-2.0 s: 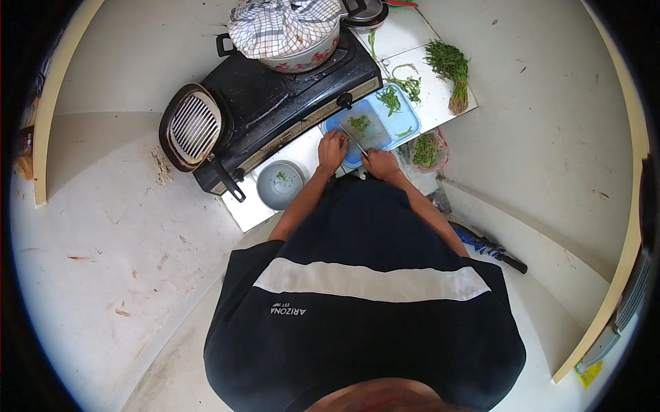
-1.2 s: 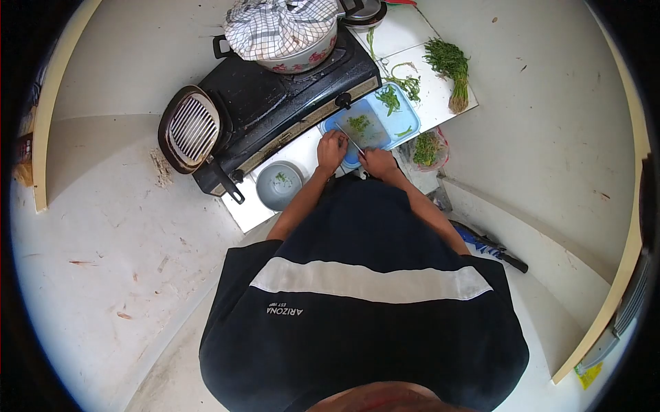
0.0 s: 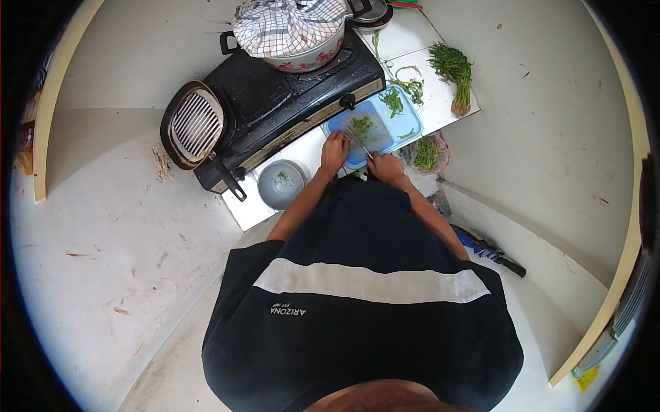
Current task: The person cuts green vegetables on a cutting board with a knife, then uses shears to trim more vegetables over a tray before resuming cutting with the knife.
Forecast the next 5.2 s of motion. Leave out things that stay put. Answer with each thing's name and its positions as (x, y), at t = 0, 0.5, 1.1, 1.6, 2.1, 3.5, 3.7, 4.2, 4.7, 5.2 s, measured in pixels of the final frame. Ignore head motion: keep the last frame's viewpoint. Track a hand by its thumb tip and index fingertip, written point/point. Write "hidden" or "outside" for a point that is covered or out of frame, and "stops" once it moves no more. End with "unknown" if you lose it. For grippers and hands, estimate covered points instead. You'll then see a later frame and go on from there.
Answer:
right hand: (367, 159)/(377, 161) (359, 156)/(370, 159) (363, 159)/(373, 161) (367, 162)/(377, 163) (366, 162)/(376, 164) (364, 161)/(375, 164) (365, 162)/(375, 164) (360, 157)/(371, 161) (367, 159)/(378, 164) (360, 157)/(366, 150)

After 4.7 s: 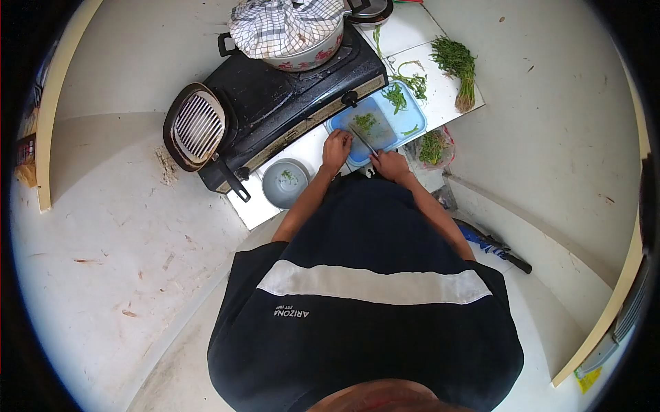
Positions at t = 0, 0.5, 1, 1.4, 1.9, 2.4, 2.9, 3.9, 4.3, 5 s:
small kitchen knife: (367, 145) (357, 138) stops
right hand: (370, 156)/(382, 161) (363, 154)/(370, 148) (362, 154)/(366, 146) (361, 153)/(363, 142) (360, 154)/(363, 144) (364, 155)/(369, 144) (364, 153)/(369, 141) (359, 153)/(362, 141) stops

